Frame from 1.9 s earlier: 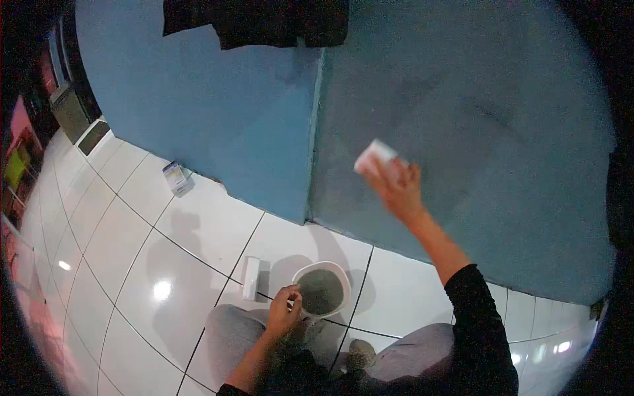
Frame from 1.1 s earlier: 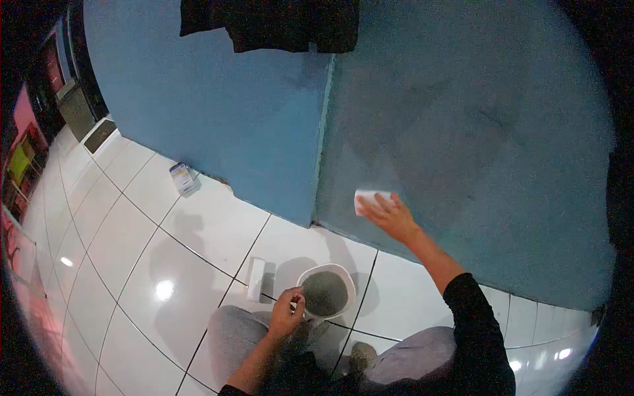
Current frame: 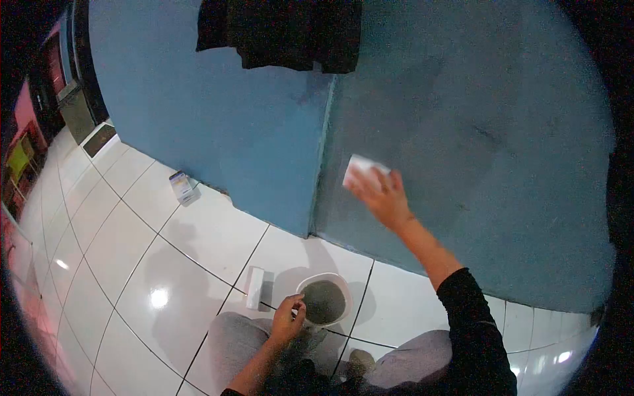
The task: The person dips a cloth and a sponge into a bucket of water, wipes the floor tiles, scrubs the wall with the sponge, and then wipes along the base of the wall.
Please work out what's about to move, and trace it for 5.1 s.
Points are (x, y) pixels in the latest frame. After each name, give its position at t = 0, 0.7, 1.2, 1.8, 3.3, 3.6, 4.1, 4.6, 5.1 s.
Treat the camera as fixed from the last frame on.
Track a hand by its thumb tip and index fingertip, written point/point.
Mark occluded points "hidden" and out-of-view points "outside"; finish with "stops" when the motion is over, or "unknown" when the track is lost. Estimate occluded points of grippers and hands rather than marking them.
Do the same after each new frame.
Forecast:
white sponge: (365, 174) (354, 165) (342, 165) (349, 158) (375, 203) (383, 207) (377, 238) (395, 186) (392, 164)
right hand: (372, 184)/(355, 172) (349, 177)/(336, 164) (342, 180)/(327, 164) (355, 172)/(335, 158) (380, 215)/(367, 203) (385, 215)/(373, 205) (380, 242)/(364, 234) (398, 199)/(384, 185) (397, 180)/(377, 167)

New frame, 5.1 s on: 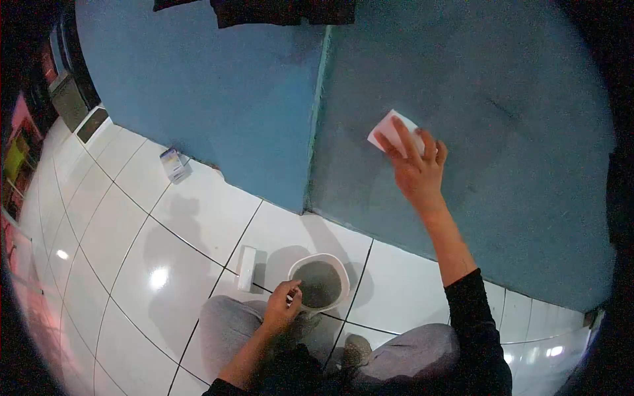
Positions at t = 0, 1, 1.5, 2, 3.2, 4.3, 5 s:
white sponge: (395, 136) (365, 241) (374, 224) (425, 77) (332, 202) (362, 223) (350, 197)
black cloth garment: (267, 12) outside (252, 11) stops
left hand: (301, 293)/(299, 280) (154, 20)/(150, 9) (292, 305)/(292, 293) (290, 289)/(286, 277) (287, 287)/(281, 274) (285, 285)/(281, 274) (287, 281)/(283, 273)
right hand: (400, 154)/(378, 138) (366, 258)/(351, 243) (380, 234)/(362, 227) (420, 95)/(409, 70) (333, 207)/(319, 197) (360, 231)/(349, 220) (352, 207)/(338, 195)

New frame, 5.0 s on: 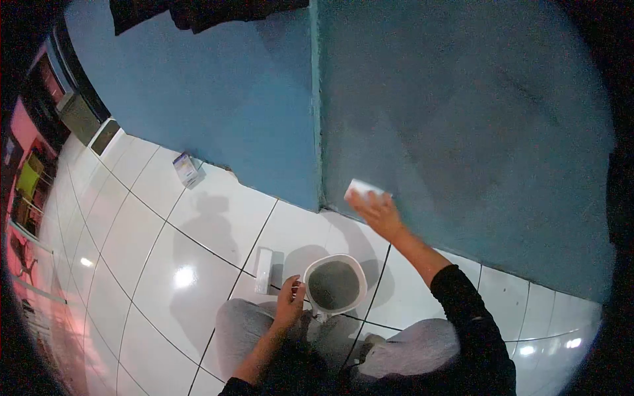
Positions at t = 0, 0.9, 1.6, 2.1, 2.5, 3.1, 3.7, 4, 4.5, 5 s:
white sponge: (365, 194) (377, 213) (368, 211) (413, 222) (402, 212) (399, 205) (395, 197) (430, 207) (428, 215) (360, 194)
left hand: (303, 283)/(299, 275) (302, 286)/(298, 276) (302, 285)/(298, 277) (306, 287)/(302, 277) (303, 289)/(300, 279) (303, 290)/(300, 280) (308, 291)/(303, 280) (311, 291)/(304, 279) (314, 294)/(304, 281) (307, 287)/(296, 276)
right hand: (368, 204)/(351, 193) (377, 219)/(363, 209) (370, 219)/(355, 211) (413, 226)/(400, 217) (404, 221)/(389, 211) (404, 213)/(385, 204) (399, 206)/(379, 197) (432, 216)/(416, 204) (433, 223)/(413, 217) (361, 206)/(344, 196)

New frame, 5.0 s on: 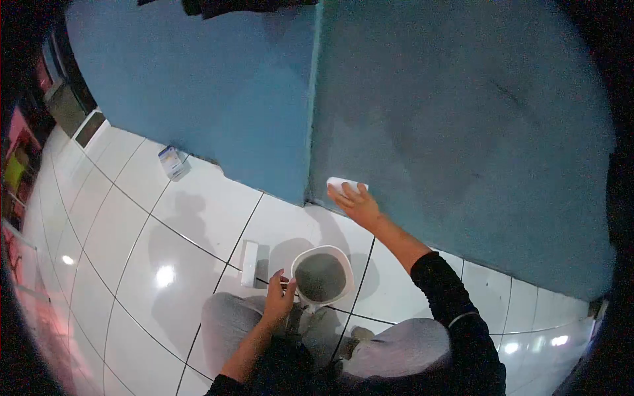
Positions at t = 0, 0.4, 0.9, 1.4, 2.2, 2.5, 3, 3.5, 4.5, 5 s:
white sponge: (347, 188) (425, 235) (389, 273) (355, 295) (351, 302) (353, 302) (353, 300) (329, 296) (338, 296) (339, 294)
small white water bucket: (322, 276) (322, 276) (323, 278) (338, 294) stops
left hand: (294, 279)/(283, 268) (310, 292)/(290, 282) (316, 299)/(303, 282) (328, 315)/(314, 293) (333, 322)/(336, 296) (336, 327)/(341, 302) (336, 324)/(342, 300) (294, 285)/(286, 272) (300, 286)/(292, 271) (300, 286)/(293, 272)
right hand: (347, 199)/(331, 189) (422, 244)/(417, 230) (407, 264)/(384, 257) (362, 284)/(348, 267) (358, 288)/(337, 280) (361, 289)/(342, 281) (359, 290)/(343, 282) (327, 306)/(321, 282) (331, 301)/(325, 275) (331, 294)/(331, 277)

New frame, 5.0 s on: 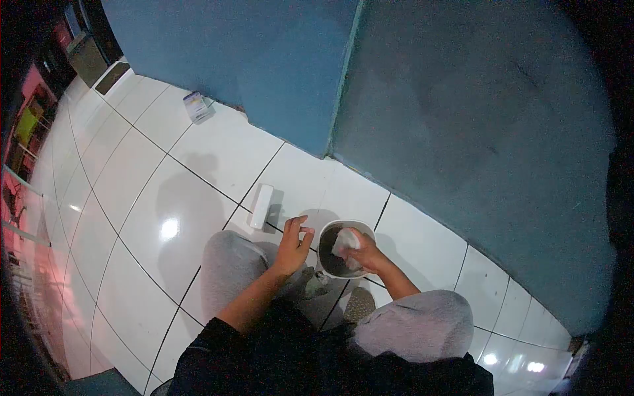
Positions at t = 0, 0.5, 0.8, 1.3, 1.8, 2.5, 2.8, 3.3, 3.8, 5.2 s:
white sponge: (347, 247) (349, 241) (349, 244) (347, 248) (354, 250) (432, 69) outside (398, 76) (399, 116) (540, 21)
left hand: (311, 230)/(305, 215) (312, 230)/(306, 216) (312, 231)/(307, 216) (312, 231)/(307, 216) (313, 232)/(308, 217) (332, 236)/(326, 220) (326, 225)/(320, 213) (326, 223)/(322, 210) (328, 226)/(323, 211) (326, 231)/(322, 217)
right hand: (340, 245)/(341, 228) (339, 231)/(342, 239) (337, 233)/(340, 249) (359, 226)/(342, 229) (375, 230)/(350, 222) (432, 94)/(423, 63) unknown

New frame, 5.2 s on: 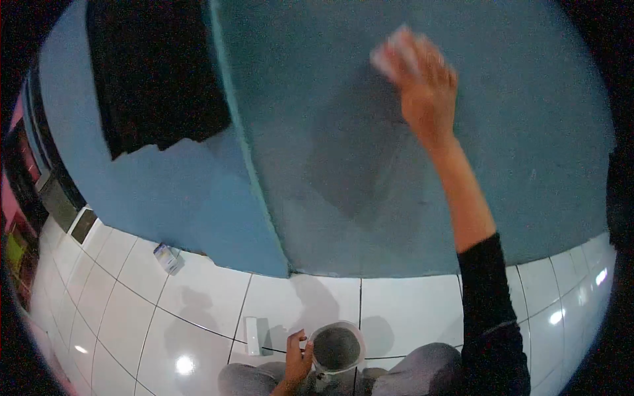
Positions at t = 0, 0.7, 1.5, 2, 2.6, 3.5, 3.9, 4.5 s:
white sponge: (396, 57) (369, 236) (388, 236) (402, 68) (400, 225) (411, 240) (473, 72) (435, 215)
right hand: (402, 72)/(389, 46) (369, 242)/(357, 235) (385, 242)/(382, 232) (387, 84)/(394, 50) (397, 232)/(394, 219) (406, 244)/(407, 232) (457, 80)/(474, 55) (423, 221)/(434, 206)

